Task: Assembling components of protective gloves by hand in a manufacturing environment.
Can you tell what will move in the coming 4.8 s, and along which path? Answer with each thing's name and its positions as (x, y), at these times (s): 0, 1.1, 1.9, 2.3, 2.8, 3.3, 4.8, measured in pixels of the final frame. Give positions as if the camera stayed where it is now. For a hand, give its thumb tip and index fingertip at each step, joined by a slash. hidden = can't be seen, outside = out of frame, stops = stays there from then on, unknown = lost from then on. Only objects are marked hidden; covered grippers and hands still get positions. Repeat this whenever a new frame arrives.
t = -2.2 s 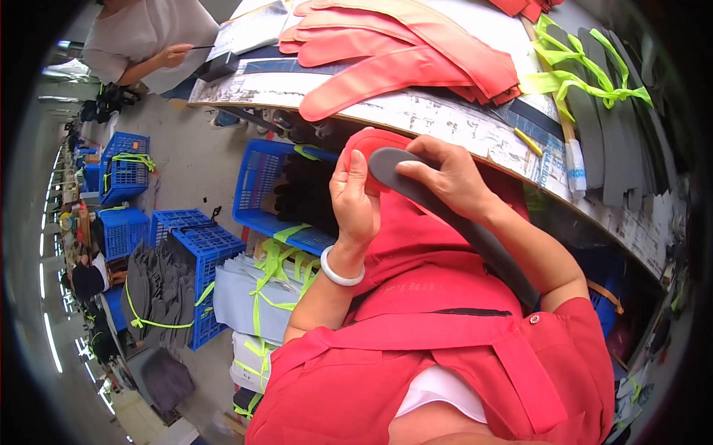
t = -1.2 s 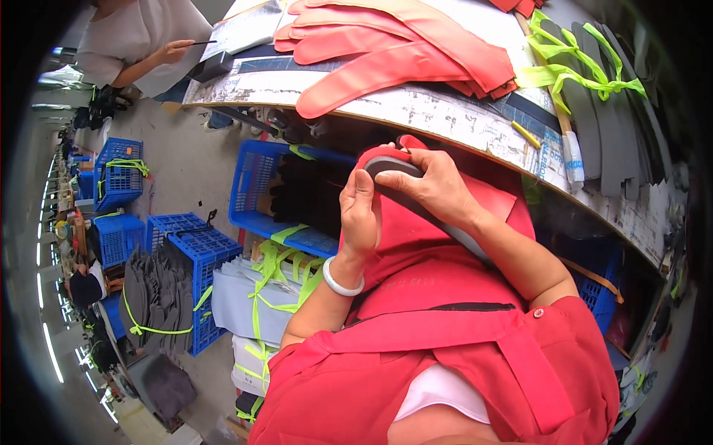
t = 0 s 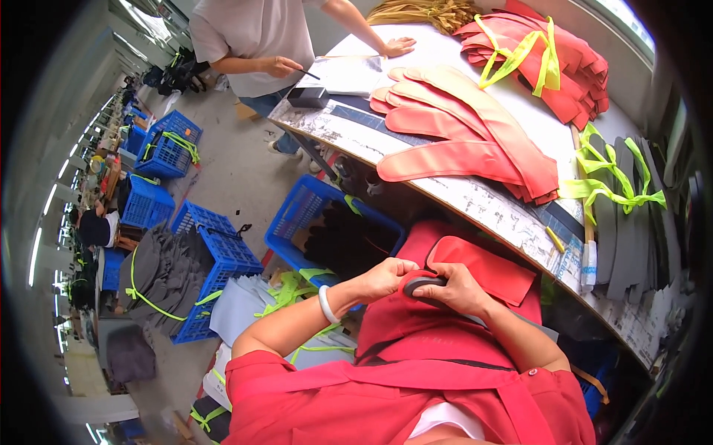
red and black fabric sleeve: (457, 254) (448, 227) (424, 216) (387, 216) (417, 222) (407, 225) (406, 213)
grey foam insert strip: (477, 318) (485, 301) (484, 309) (475, 301) (469, 298) (472, 306) (479, 323)
left hand: (421, 285)/(426, 281) (461, 319)/(460, 317) (404, 238)/(423, 235) (419, 210)/(436, 202) (435, 214)/(451, 214) (429, 214)/(439, 215) (433, 223)/(443, 222)
right hand: (417, 291)/(423, 285) (456, 248)/(455, 245) (439, 239)/(432, 229) (436, 229)/(451, 189) (442, 230)/(446, 197) (437, 264)/(427, 243) (447, 281)/(440, 265)

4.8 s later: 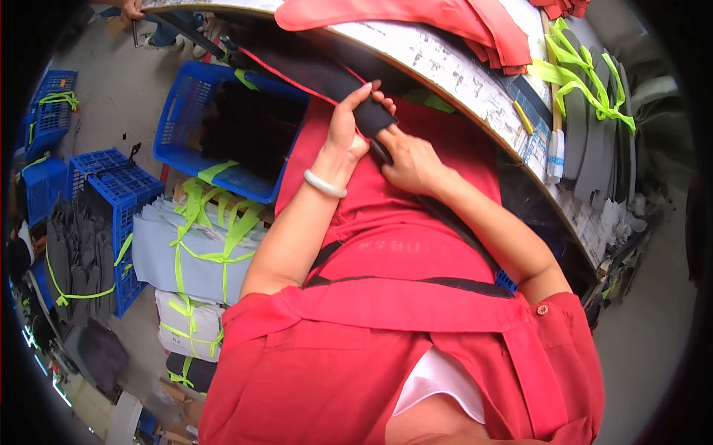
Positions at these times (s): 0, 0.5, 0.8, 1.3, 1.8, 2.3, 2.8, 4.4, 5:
red and black fabric sleeve: (323, 73) (330, 70) (324, 70) (320, 72) (319, 68) (316, 74) (319, 67) (341, 80) (344, 79)
grey foam insert strip: (437, 211) (426, 192) (421, 185) (383, 154) (366, 133) (371, 150) (412, 183) (377, 151) (372, 139)
right hand: (389, 159)/(376, 138) (379, 143)/(367, 115) (376, 137)/(372, 128) (387, 159)/(373, 133) (376, 140)/(359, 112) (380, 156)/(364, 127) (369, 136)/(358, 114) (382, 157)/(373, 133) (380, 155)/(369, 125)

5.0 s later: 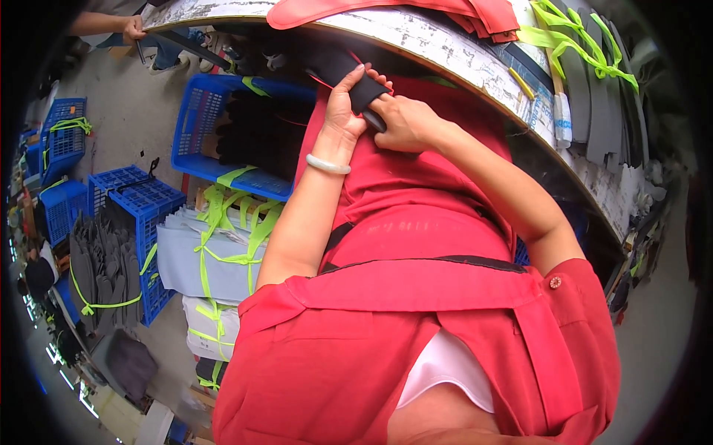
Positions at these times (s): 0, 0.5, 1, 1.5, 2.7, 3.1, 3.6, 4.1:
red and black fabric sleeve: (340, 67) (342, 72) (344, 70) (358, 83) (341, 54) (463, 24) outside outside
grey foam insert strip: (375, 121) (387, 133) (371, 117) (363, 111) hidden hidden hidden hidden
left hand: (356, 65)/(363, 68) (360, 71)/(369, 71) (356, 66)/(370, 68) (359, 67)/(367, 69) (381, 135)/(394, 130) (443, 205)/(433, 227) (435, 148)/(435, 152) (385, 129)/(394, 149)
right hand: (385, 135)/(370, 109) (395, 146)/(376, 119) (386, 112)/(365, 98) (378, 107)/(370, 104) (352, 83)/(335, 80) outside (417, 10)/(398, 10) outside

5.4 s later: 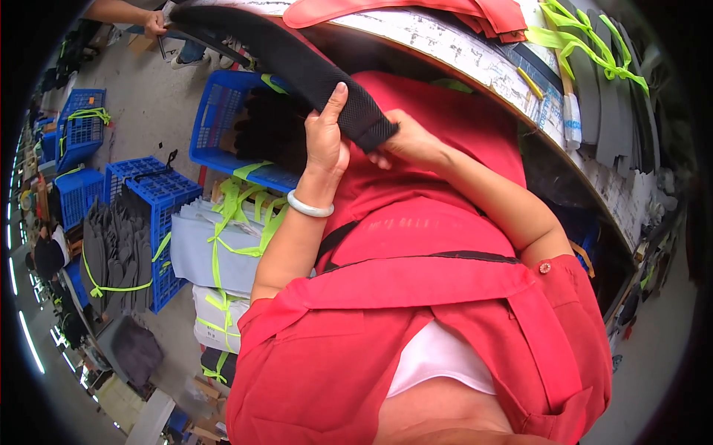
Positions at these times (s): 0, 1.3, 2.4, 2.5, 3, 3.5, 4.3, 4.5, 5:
red and black fabric sleeve: (287, 58) (280, 70) (296, 125) (291, 127) (249, 131) (343, 196) (353, 191) (353, 186) (356, 174)
yellow-handled awl: (530, 83) (530, 83) (530, 83) (530, 83) (530, 83) (530, 83) (530, 83) (530, 83) (520, 69)
left hand: (341, 88)/(347, 86) (371, 126)/(369, 110) (239, 91)/(247, 88) (227, 96)/(234, 95) (265, 60)/(263, 60) (387, 130)/(383, 132) (400, 138)/(403, 141) (392, 113)/(400, 117) (392, 108)/(393, 108)
right hand: (362, 136)/(368, 151) (376, 104)/(376, 111) (387, 158)/(392, 163) (392, 159)/(397, 164) (381, 82)/(379, 71) (363, 99)/(374, 98) (388, 94)/(387, 109) (432, 79)/(423, 98) (509, 67)/(513, 64)

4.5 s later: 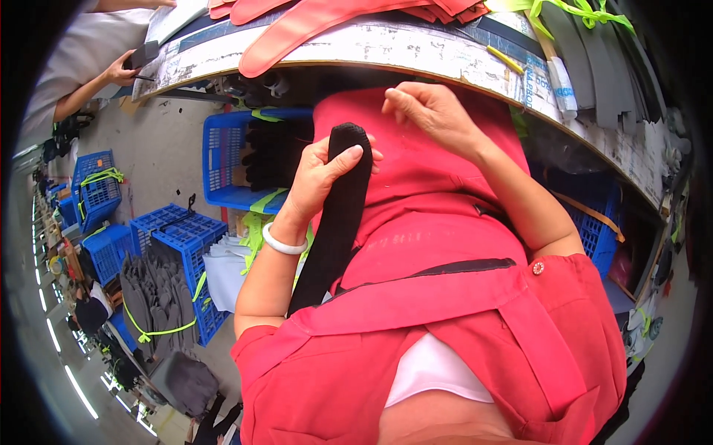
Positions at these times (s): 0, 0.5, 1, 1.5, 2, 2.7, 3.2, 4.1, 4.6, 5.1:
red and black fabric sleeve: (338, 222) (334, 215) (337, 220) (342, 230) (319, 229) (334, 232) (343, 215) (339, 230) (339, 231) (234, 167)
yellow-handled awl: (506, 60) (491, 45) (366, 142) (367, 160) (379, 154) (366, 178) (375, 173) (381, 169) (373, 170) (368, 161)
left hand: (357, 144)/(370, 141) (351, 143)/(356, 138) (334, 152)/(342, 143) (344, 162)/(351, 153) (322, 160)/(328, 148) (357, 186)/(358, 174) (360, 193)/(365, 180) (362, 195)/(365, 186) (370, 193)/(372, 163) (355, 174)/(362, 162)
right hand: (389, 95)/(389, 113) (481, 46)/(484, 41) (379, 150)/(372, 146) (375, 162)/(370, 182) (392, 158)/(391, 169) (376, 179)/(369, 195) (392, 176)/(391, 174) (391, 176)/(393, 184) (375, 177)/(382, 174) (361, 170)/(364, 169)

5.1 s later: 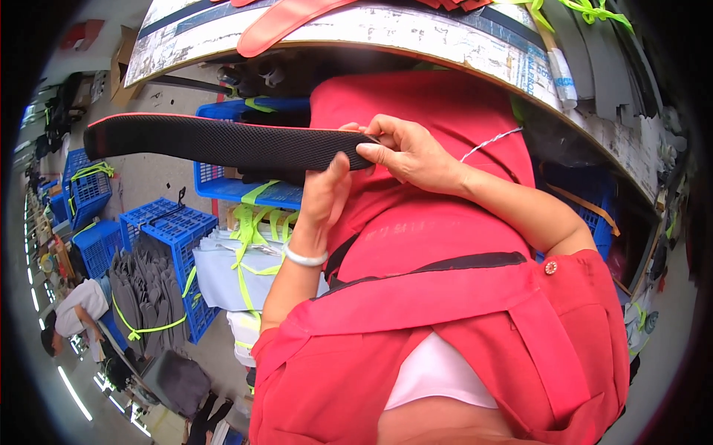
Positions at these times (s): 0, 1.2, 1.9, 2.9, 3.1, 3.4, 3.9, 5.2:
red and black fabric sleeve: (228, 145) (224, 119) (231, 123) (227, 115) (228, 111) (227, 111) (255, 111) (367, 60)
yellow-handled awl: (372, 138) (378, 138) (377, 148) (365, 141) (366, 150) (367, 150) (375, 92) (492, 40)
left hand: (357, 153)/(363, 142) (340, 149)/(340, 139) (347, 156)/(344, 144) (355, 159)/(349, 142) (362, 165)/(357, 149) (359, 164)/(358, 149) (336, 151)/(336, 137) (248, 129)/(261, 108)
right hand: (364, 148)/(366, 149) (389, 139)/(393, 149) (388, 152)/(392, 163) (379, 144)/(380, 146) (374, 154)/(381, 151) (372, 150)/(379, 167) (400, 88)/(396, 84) (362, 55)/(365, 45)

